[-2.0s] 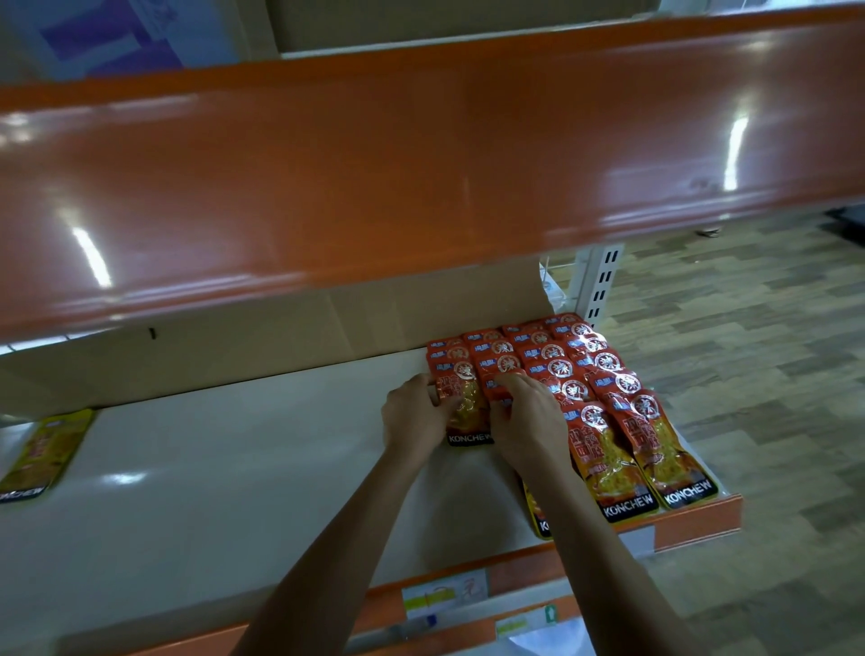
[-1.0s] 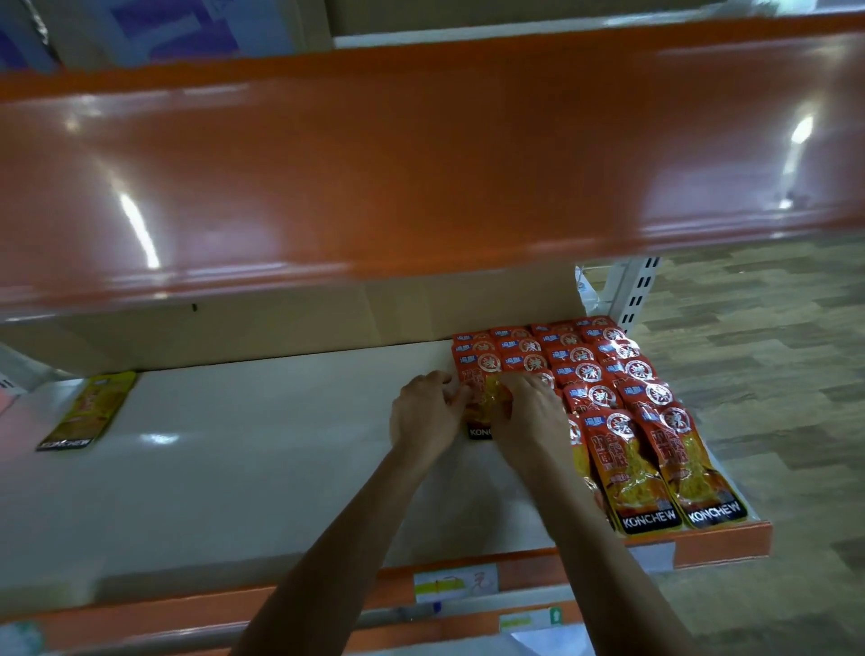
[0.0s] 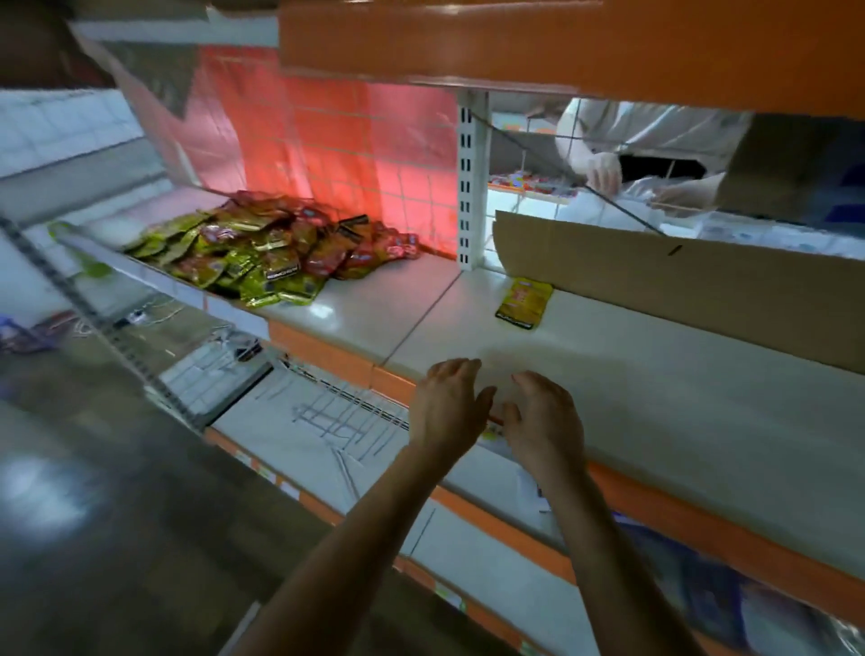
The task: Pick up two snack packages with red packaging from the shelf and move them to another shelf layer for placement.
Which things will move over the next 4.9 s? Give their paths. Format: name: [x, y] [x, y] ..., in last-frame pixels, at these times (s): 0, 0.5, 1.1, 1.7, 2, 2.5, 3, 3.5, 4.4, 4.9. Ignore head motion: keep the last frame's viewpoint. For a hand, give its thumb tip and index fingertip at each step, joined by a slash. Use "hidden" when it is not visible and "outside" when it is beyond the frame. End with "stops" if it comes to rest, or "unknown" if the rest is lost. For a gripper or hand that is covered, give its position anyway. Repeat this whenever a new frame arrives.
red Konchew snack packet: hidden [335, 244] [335, 244] [339, 235] [343, 234] [387, 246] [445, 303] [624, 433] outside outside
red Konchew snack packet: hidden [377, 253] [377, 253] [371, 254] [368, 263] [400, 288] [478, 346] [651, 494] outside outside
left hand: [491, 383]/[476, 353] [381, 335]/[366, 314] [338, 277]/[330, 261] [334, 259]/[323, 243] [328, 257]/[332, 222] [377, 271]/[368, 257] [450, 289]/[454, 286] [637, 407]/[641, 412] outside outside
right hand: [511, 404]/[516, 379] [395, 339]/[400, 324] [364, 285]/[371, 272] [358, 260]/[374, 255] [368, 256]/[383, 249] [419, 257]/[418, 262] [486, 336]/[493, 321] [659, 467]/[669, 444] outside outside

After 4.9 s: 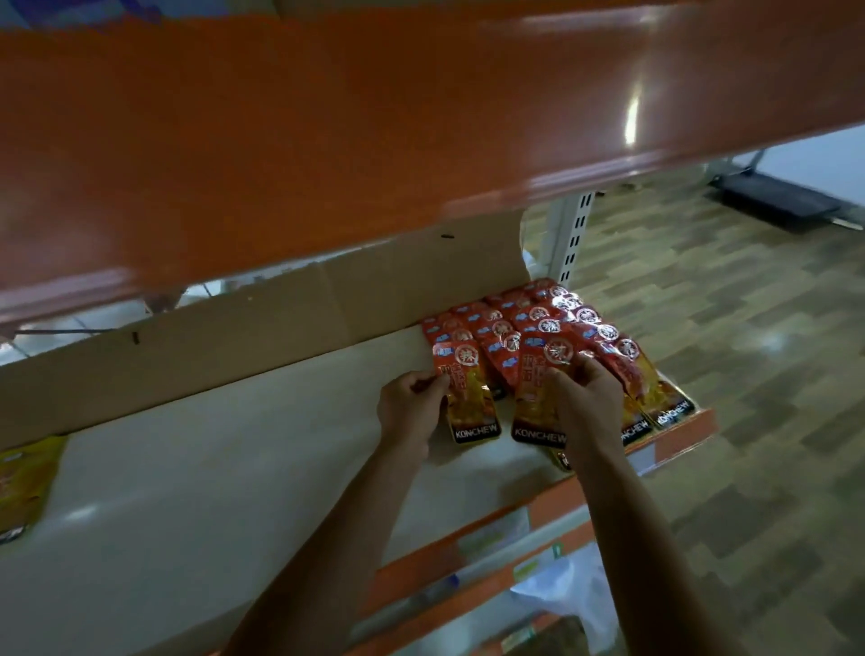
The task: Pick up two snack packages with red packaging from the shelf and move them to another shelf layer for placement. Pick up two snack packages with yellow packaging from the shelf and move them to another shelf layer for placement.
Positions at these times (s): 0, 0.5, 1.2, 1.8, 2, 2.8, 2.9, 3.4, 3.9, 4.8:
red Konchew snack packet: [543, 388] [541, 373] [516, 374] [489, 401] stops
left hand: [444, 371]/[439, 374] [455, 370]/[445, 374] [475, 348]/[465, 353] [471, 380]/[459, 380] [475, 379]/[452, 376] [465, 377]/[438, 374] [452, 386]/[432, 381] [288, 497]/[265, 474] outside outside
right hand: [547, 371]/[542, 358] [543, 353]/[540, 352] [519, 352]/[515, 334] [519, 363]/[512, 338] [518, 365]/[511, 341] [506, 373]/[497, 348] [493, 377]/[483, 353] [322, 483]/[307, 452] outside outside

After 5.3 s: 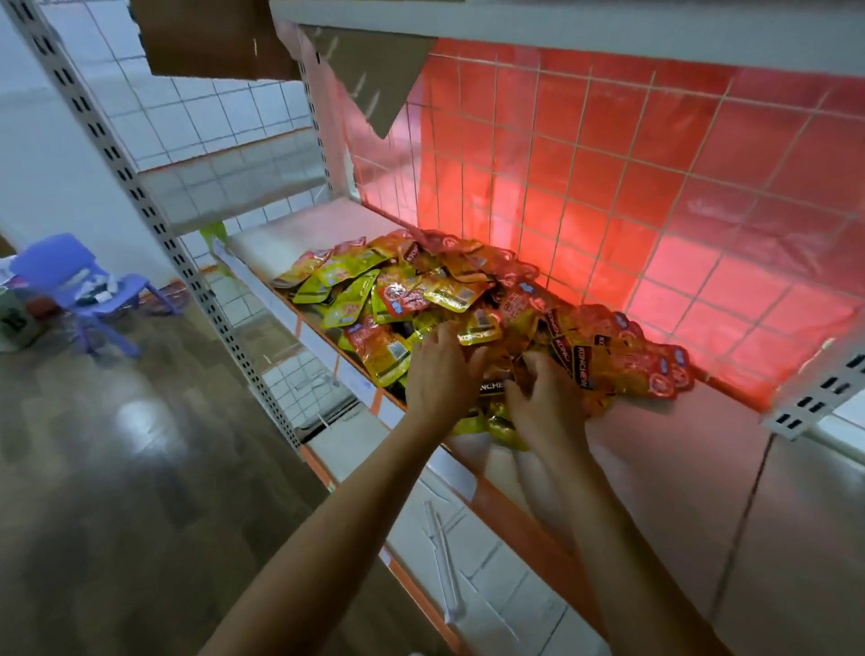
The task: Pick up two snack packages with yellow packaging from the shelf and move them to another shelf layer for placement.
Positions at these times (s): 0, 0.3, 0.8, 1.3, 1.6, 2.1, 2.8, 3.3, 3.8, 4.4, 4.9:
red Konchew snack packet: [481, 326] [480, 321] [500, 331] [592, 386] [740, 479] outside hidden hidden hidden hidden hidden
red Konchew snack packet: [500, 368] [509, 343] [536, 373] [666, 449] [811, 563] outside hidden hidden hidden hidden hidden
left hand: [483, 348]/[456, 332] [481, 325]/[448, 312] [513, 355]/[503, 341] [601, 433]/[610, 392] [768, 528]/[765, 478] outside outside unknown
right hand: [507, 380]/[521, 357] [480, 363]/[516, 346] [543, 390]/[556, 373] [654, 474]/[685, 449] [784, 577]/[818, 550] outside unknown

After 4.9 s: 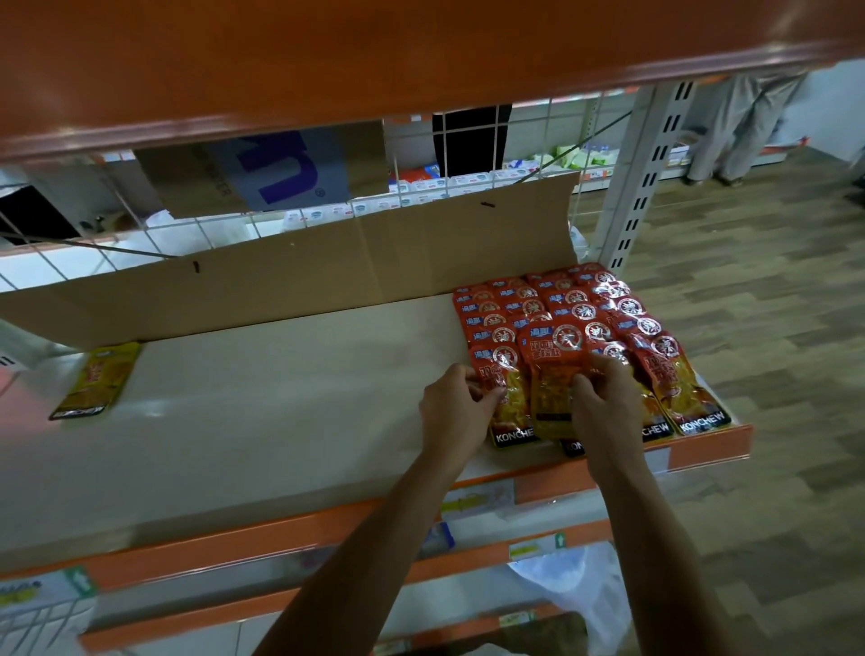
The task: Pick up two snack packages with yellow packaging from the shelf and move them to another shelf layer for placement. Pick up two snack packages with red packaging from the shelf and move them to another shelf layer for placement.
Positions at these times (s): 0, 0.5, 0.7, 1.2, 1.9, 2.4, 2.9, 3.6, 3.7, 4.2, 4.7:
red Konchew snack packet: [507, 396] [514, 414] [514, 414] hidden hidden hidden hidden hidden hidden hidden hidden
red Konchew snack packet: [556, 381] [537, 378] [526, 368] [511, 380] [520, 414] [511, 412] [511, 412] hidden hidden hidden hidden
left hand: [503, 384]/[476, 370] [505, 351]/[504, 345] [514, 341]/[529, 349] [495, 365]/[493, 370] [507, 406]/[490, 408] [487, 389]/[468, 400] [293, 434]/[281, 406] outside outside outside outside
right hand: [578, 374]/[578, 351] [556, 361]/[555, 345] [537, 353]/[525, 342] [553, 361]/[545, 344] [546, 387]/[545, 361] [518, 382]/[521, 356] [319, 445]/[316, 413] outside outside outside outside

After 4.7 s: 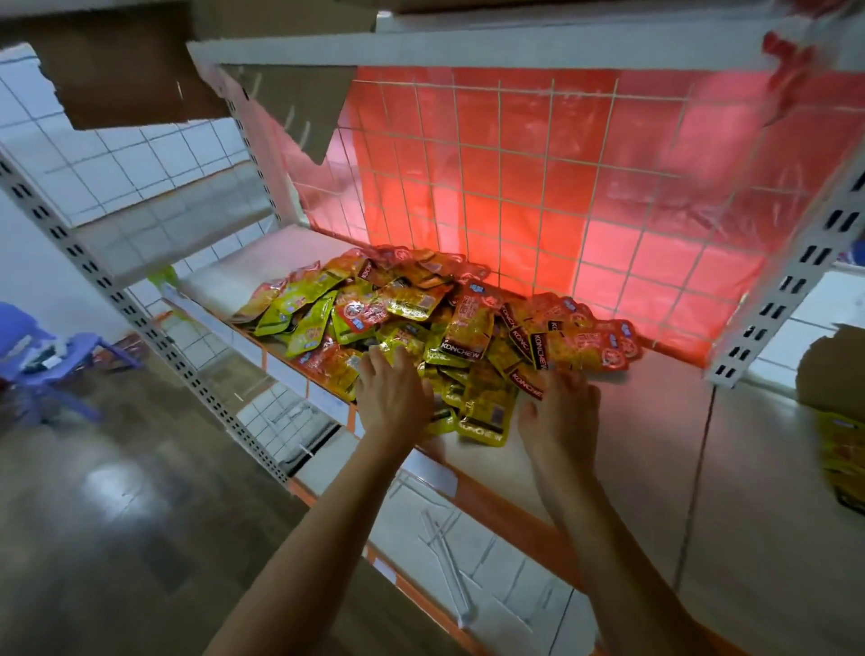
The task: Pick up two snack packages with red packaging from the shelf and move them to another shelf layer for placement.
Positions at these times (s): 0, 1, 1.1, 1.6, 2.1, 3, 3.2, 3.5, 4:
yellow Konchew snack packet: hidden [491, 369] [507, 368] [597, 396] [749, 437] [848, 500] [849, 508] outside outside
yellow Konchew snack packet: hidden [586, 374] [600, 385] [628, 440] [791, 487] outside outside outside outside
left hand: [427, 377]/[398, 350] [474, 362]/[470, 361] [484, 361]/[486, 356] [612, 403]/[614, 399] [772, 478]/[746, 443] [824, 466]/[814, 459] [831, 476]/[808, 467] [852, 479]/[815, 458] [864, 476]/[828, 465]
right hand: [533, 399]/[540, 374] [636, 385]/[622, 392] [653, 386]/[628, 394] [650, 481]/[651, 450] [824, 485]/[859, 464] outside outside outside outside

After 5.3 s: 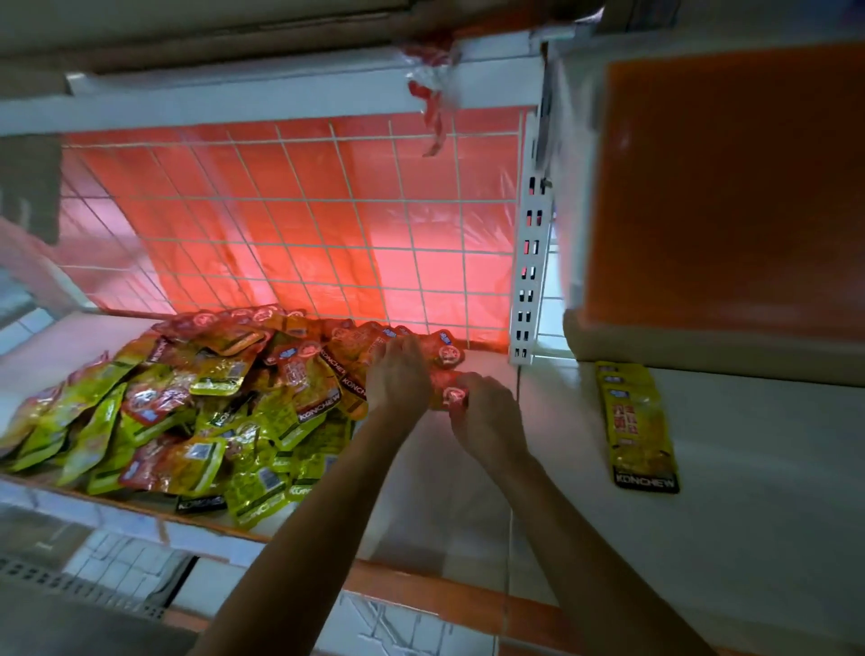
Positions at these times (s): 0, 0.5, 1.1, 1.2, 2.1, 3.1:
red Konchew snack packet: [432, 350] [423, 351] [466, 370] [481, 375] outside outside
red Konchew snack packet: [439, 390] [426, 386] [487, 402] [505, 408] outside outside
left hand: [414, 365]/[411, 354] [421, 358]/[406, 348] [466, 376]/[459, 367] [482, 385]/[474, 372] outside outside
right hand: [449, 395]/[452, 377] [422, 402]/[430, 381] [479, 395]/[527, 389] [499, 399]/[544, 393] outside outside

